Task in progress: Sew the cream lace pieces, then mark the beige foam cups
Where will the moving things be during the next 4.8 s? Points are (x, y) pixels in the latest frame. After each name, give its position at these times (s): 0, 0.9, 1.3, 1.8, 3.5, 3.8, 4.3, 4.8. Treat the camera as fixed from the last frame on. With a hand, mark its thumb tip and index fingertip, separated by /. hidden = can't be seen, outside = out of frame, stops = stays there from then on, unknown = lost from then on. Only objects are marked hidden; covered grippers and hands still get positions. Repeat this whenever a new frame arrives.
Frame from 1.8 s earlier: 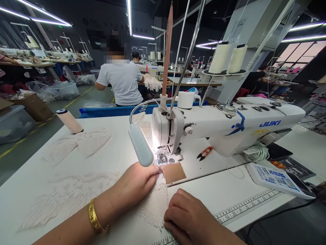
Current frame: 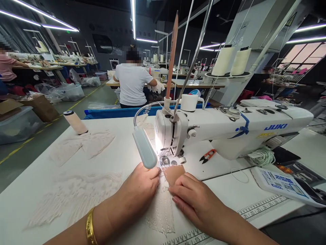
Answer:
cream lace piece: (161, 204) (164, 205) (163, 200) (160, 189) (162, 187) (162, 183) (162, 180) (162, 176)
left hand: (154, 178)/(153, 190) (159, 181)/(161, 186) (160, 182)/(160, 181) (157, 172)/(162, 168) (157, 184)/(157, 194) (155, 182)/(155, 191) (159, 177)/(159, 189) (158, 178)/(162, 188)
right hand: (176, 196)/(169, 195) (175, 200)/(180, 207) (174, 188)/(171, 194) (172, 181)/(170, 190) (173, 189)/(171, 200) (173, 186)/(170, 196) (173, 183)/(165, 187) (175, 186)/(167, 194)

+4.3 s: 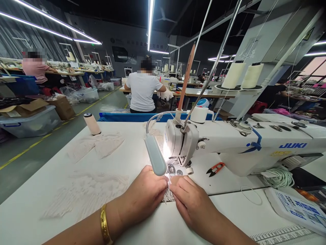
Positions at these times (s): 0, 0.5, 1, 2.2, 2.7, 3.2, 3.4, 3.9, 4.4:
cream lace piece: (168, 189) (168, 184) (168, 182) (167, 180) (166, 176) (168, 175) (166, 174) (149, 155) (149, 155)
cream lace piece: (85, 195) (85, 195) (85, 195) (85, 195) (85, 195) (85, 195) (85, 195) (85, 195) (97, 216)
left hand: (165, 184)/(165, 197) (164, 185)/(167, 197) (163, 180)/(163, 193) (157, 190)/(160, 198) (161, 176)/(158, 188) (162, 174)/(163, 185) (161, 172)/(163, 175) (126, 154)/(130, 151) (102, 207)/(98, 216)
right hand: (179, 193)/(170, 196) (180, 196)/(172, 203) (179, 193)/(171, 199) (179, 192)/(170, 195) (177, 185)/(168, 180) (181, 182)/(174, 174) (180, 184)/(173, 176) (177, 195)/(169, 188) (176, 201)/(169, 200)

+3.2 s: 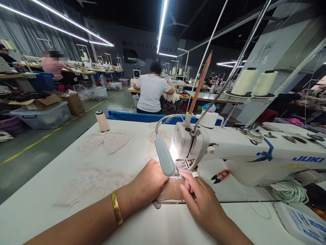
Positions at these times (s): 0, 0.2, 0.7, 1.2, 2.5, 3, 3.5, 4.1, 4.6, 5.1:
cream lace piece: (173, 176) (171, 175) (155, 155) (155, 155) hidden hidden hidden hidden hidden hidden
cream lace piece: (93, 186) (93, 186) (93, 186) (103, 209) (175, 199) (168, 204) (164, 205) (164, 209) (164, 211) (166, 211)
left hand: (167, 175)/(167, 186) (166, 173)/(168, 176) (134, 152)/(136, 149) (110, 201)/(105, 208) (157, 194)/(165, 196) (177, 180)/(170, 194) (166, 183)/(169, 180) (165, 182)/(173, 190) (169, 185)/(174, 194) (172, 187)/(174, 194)
right hand: (186, 185)/(179, 176) (184, 187)/(178, 178) (181, 197)/(174, 189) (179, 203)/(172, 201) (192, 189)/(188, 180) (186, 200)/(180, 192) (179, 223)/(164, 209) (179, 221)/(178, 231) (185, 226)/(180, 234) (183, 227)/(181, 237)

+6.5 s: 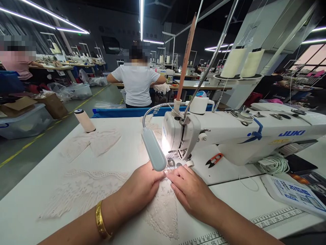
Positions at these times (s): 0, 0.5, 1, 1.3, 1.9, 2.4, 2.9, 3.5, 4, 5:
cream lace piece: (163, 206) (167, 206) (165, 194) (165, 191) (164, 191) (168, 186) (168, 184) (168, 182) (168, 178) (169, 176)
left hand: (159, 175)/(164, 184) (160, 183)/(161, 194) (161, 177)/(163, 173) (162, 173)/(164, 170) (163, 174)/(166, 173) (164, 182)/(165, 194) (164, 181)/(167, 190) (167, 177)/(168, 189) (165, 178)/(167, 188) (168, 180)/(168, 191)
right hand: (175, 183)/(169, 185) (185, 198)/(176, 202) (182, 190)/(171, 191) (182, 187)/(170, 186) (182, 186)/(169, 185) (182, 186)/(173, 189) (180, 190)/(170, 195) (182, 187)/(172, 191) (181, 189)/(172, 196) (181, 189)/(175, 198)

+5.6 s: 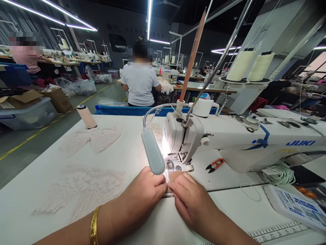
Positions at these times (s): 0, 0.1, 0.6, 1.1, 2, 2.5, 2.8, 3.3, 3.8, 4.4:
cream lace piece: (167, 178) (166, 178) (165, 174) (165, 173) (157, 172) (143, 152) (143, 152) (143, 152) (143, 152) hidden
cream lace piece: (80, 189) (80, 189) (80, 189) (80, 189) (80, 189) (99, 201) (99, 199) (122, 207) (170, 195) (170, 195)
left hand: (164, 187)/(167, 194) (161, 189)/(164, 197) (164, 183)/(166, 193) (157, 182)/(165, 187) (158, 168)/(158, 169) (100, 201)/(97, 204) (98, 202)/(91, 210) (113, 197)/(118, 200) (152, 187)/(157, 188) (166, 177)/(160, 189)
right hand: (179, 192)/(170, 197) (179, 193)/(169, 196) (178, 188)/(167, 188) (175, 183)/(166, 182) (178, 181)/(171, 175) (175, 188)/(168, 182) (165, 200)/(157, 200) (127, 191)/(134, 195) (192, 179)/(194, 186) (190, 176)/(188, 182)

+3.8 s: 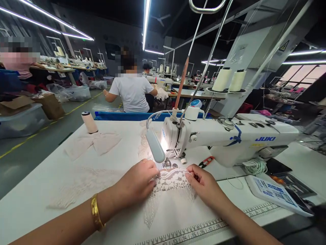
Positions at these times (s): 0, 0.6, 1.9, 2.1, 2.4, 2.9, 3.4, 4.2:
cream lace piece: (169, 189) (168, 188) (160, 196) (159, 197) (158, 196) (159, 199) (158, 199) (158, 202)
left hand: (153, 182)/(157, 183) (165, 171)/(160, 182) (163, 177)/(166, 182) (160, 175)/(169, 179) (157, 176)/(169, 181) (160, 177)/(165, 184) (155, 171)/(158, 169) (151, 177)/(160, 177)
right hand: (186, 172)/(188, 179) (185, 170)/(184, 176) (170, 212)/(170, 218) (172, 210)/(173, 217) (170, 208)/(171, 214) (167, 213)/(168, 219) (171, 187)/(167, 187) (169, 182)/(162, 180)

